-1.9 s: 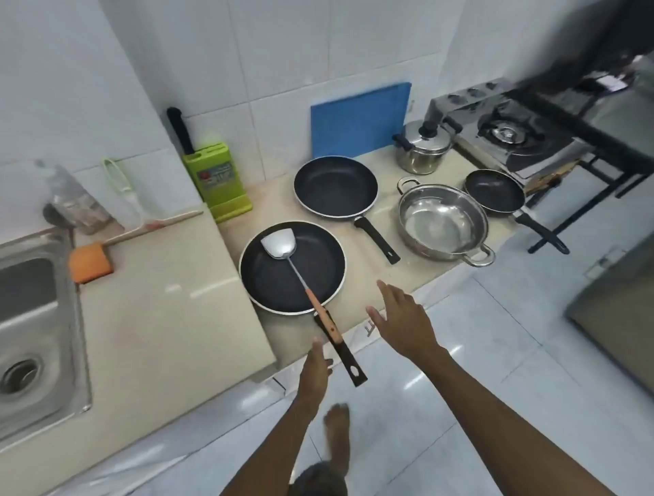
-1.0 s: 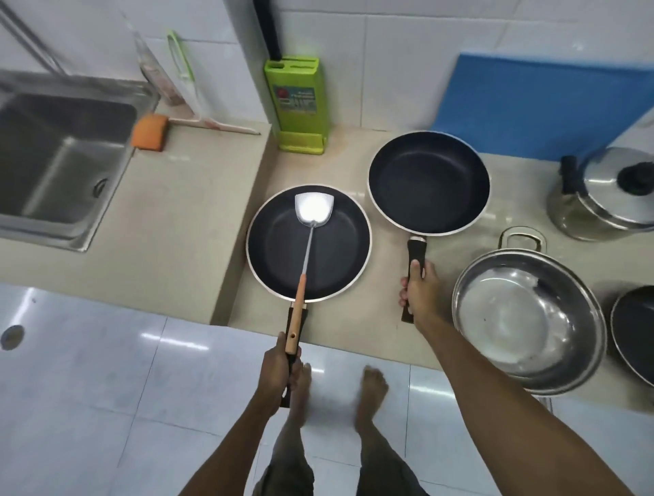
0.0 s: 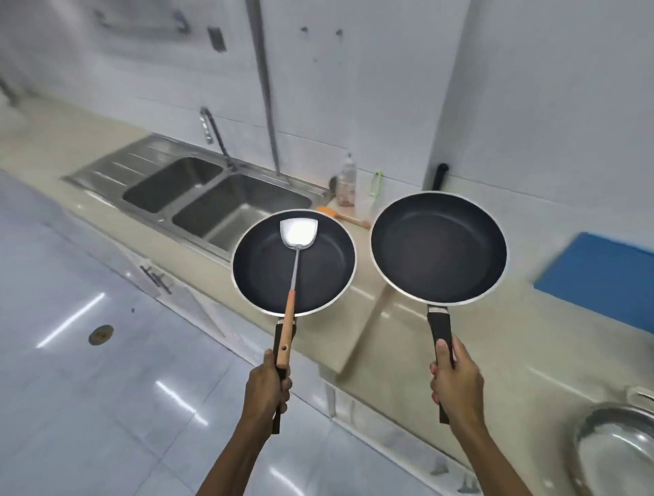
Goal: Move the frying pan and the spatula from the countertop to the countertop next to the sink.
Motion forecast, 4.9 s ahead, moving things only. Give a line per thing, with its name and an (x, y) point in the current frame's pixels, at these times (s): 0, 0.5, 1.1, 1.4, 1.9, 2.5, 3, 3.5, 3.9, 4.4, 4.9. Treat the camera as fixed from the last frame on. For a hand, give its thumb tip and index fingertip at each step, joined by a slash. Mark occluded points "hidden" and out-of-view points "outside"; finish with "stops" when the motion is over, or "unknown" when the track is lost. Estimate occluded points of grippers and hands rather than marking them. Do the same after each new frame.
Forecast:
large black frying pan: (294, 263) (47, 250) outside outside outside outside (3, 91) (6, 88) (7, 86) (5, 85) (3, 92)
metal spatula with wooden handle: (292, 288) (50, 271) outside outside outside outside outside (3, 95) (4, 93) (3, 92) outside
large black frying pan: (438, 248) (224, 212) (82, 147) (49, 133) (13, 109) (33, 98) (25, 98) (30, 98) (37, 98) (33, 96) (30, 101)
left hand: (269, 351)/(289, 378) (45, 338)/(70, 356) outside outside outside outside outside (6, 122)/(3, 130) (10, 121)/(6, 127) (9, 122)/(6, 129) outside
right hand: (441, 343)/(439, 331) (244, 283)/(253, 267) (111, 200)/(117, 191) (76, 179)/(81, 171) (30, 150)/(35, 144) (37, 136)/(48, 133) (24, 136)/(34, 133) (28, 133)/(39, 135) (35, 131)/(47, 133) (32, 130)/(42, 134) outside/(6, 151)

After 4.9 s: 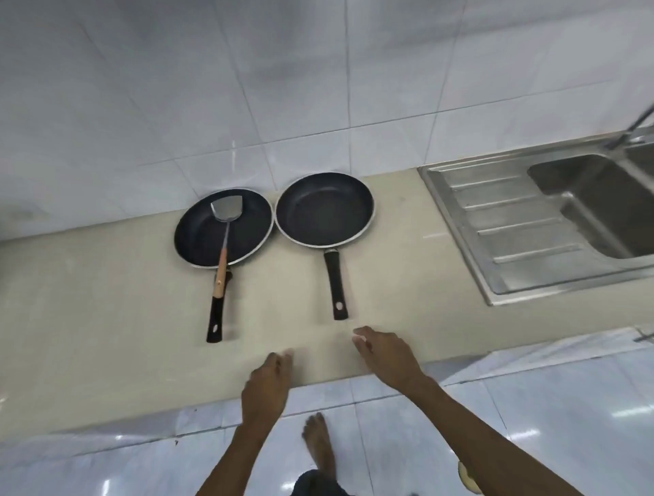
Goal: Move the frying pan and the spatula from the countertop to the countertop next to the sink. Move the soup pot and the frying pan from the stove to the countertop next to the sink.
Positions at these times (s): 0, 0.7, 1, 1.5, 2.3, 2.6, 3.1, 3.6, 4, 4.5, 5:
left hand: (286, 352)/(285, 377) outside outside outside outside outside outside outside outside outside outside
right hand: (356, 335)/(355, 334) outside outside outside outside outside outside outside outside outside outside

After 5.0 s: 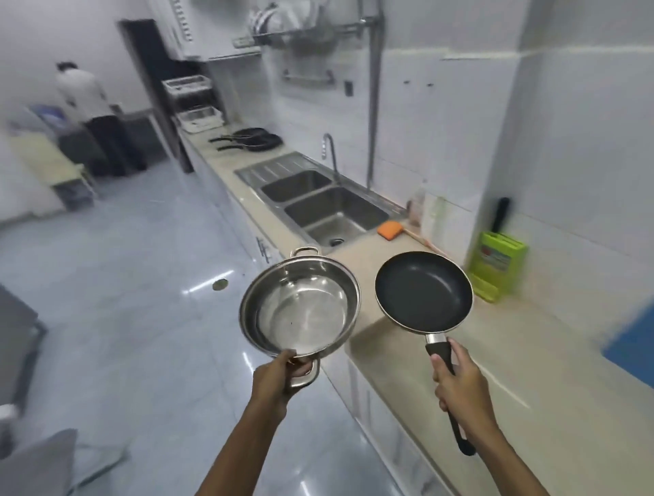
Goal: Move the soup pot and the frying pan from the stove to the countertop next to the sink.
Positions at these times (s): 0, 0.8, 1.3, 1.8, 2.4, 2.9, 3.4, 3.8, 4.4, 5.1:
wide open steel pot: (300, 307) (225, 209) (214, 181) (212, 153) (240, 137) (252, 135) (256, 133) (255, 133) (248, 128) (238, 129)
small black frying pan: (424, 292) (299, 197) (273, 174) (259, 154) (270, 144) (273, 143) (277, 141) (275, 140) (268, 135) (255, 134)
left hand: (299, 355)/(304, 359) (226, 237)/(229, 240) (216, 204)/(218, 205) (209, 170)/(211, 173) (234, 150)/(234, 154) (245, 148)/(246, 153) (250, 148)/(251, 151) (250, 149)/(251, 150) (246, 144)/(246, 149) (231, 176)/(240, 175)
right hand: (436, 359)/(437, 342) (307, 222)/(307, 214) (277, 192)/(277, 188) (258, 170)/(258, 165) (266, 158)/(272, 158) (269, 160)/(275, 160) (274, 160)/(279, 160) (275, 160)/(280, 160) (267, 163)/(273, 165) (232, 178)/(243, 179)

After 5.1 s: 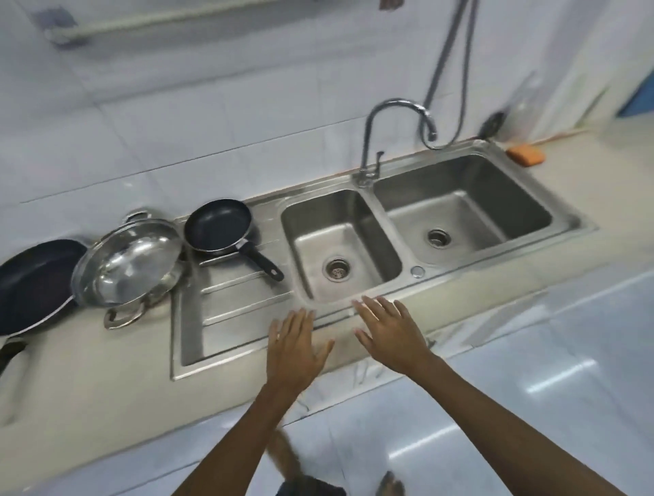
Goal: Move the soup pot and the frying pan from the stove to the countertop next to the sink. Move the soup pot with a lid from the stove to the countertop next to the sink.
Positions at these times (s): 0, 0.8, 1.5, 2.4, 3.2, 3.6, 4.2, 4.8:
left hand: (331, 342)/(311, 323) outside outside outside outside outside outside outside
right hand: (357, 333)/(359, 310) outside outside outside outside outside outside outside

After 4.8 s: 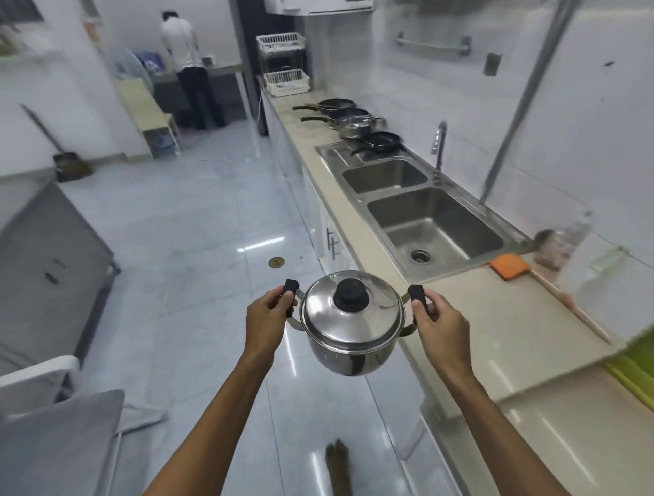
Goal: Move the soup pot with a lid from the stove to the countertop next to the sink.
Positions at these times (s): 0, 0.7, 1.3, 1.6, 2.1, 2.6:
steel pot with lid and black handles: (352, 320) (298, 188) (319, 144) (331, 139) (340, 141) (341, 141)
left hand: (292, 295)/(299, 292) (264, 169)/(267, 166) (297, 127)/(300, 126) (312, 123)/(315, 122) (324, 123)/(328, 122) (327, 121)/(330, 123)
right hand: (418, 302)/(419, 290) (328, 168)/(331, 164) (336, 132)/(343, 129) (345, 130)/(353, 128) (350, 135)/(359, 132) (349, 134)/(358, 133)

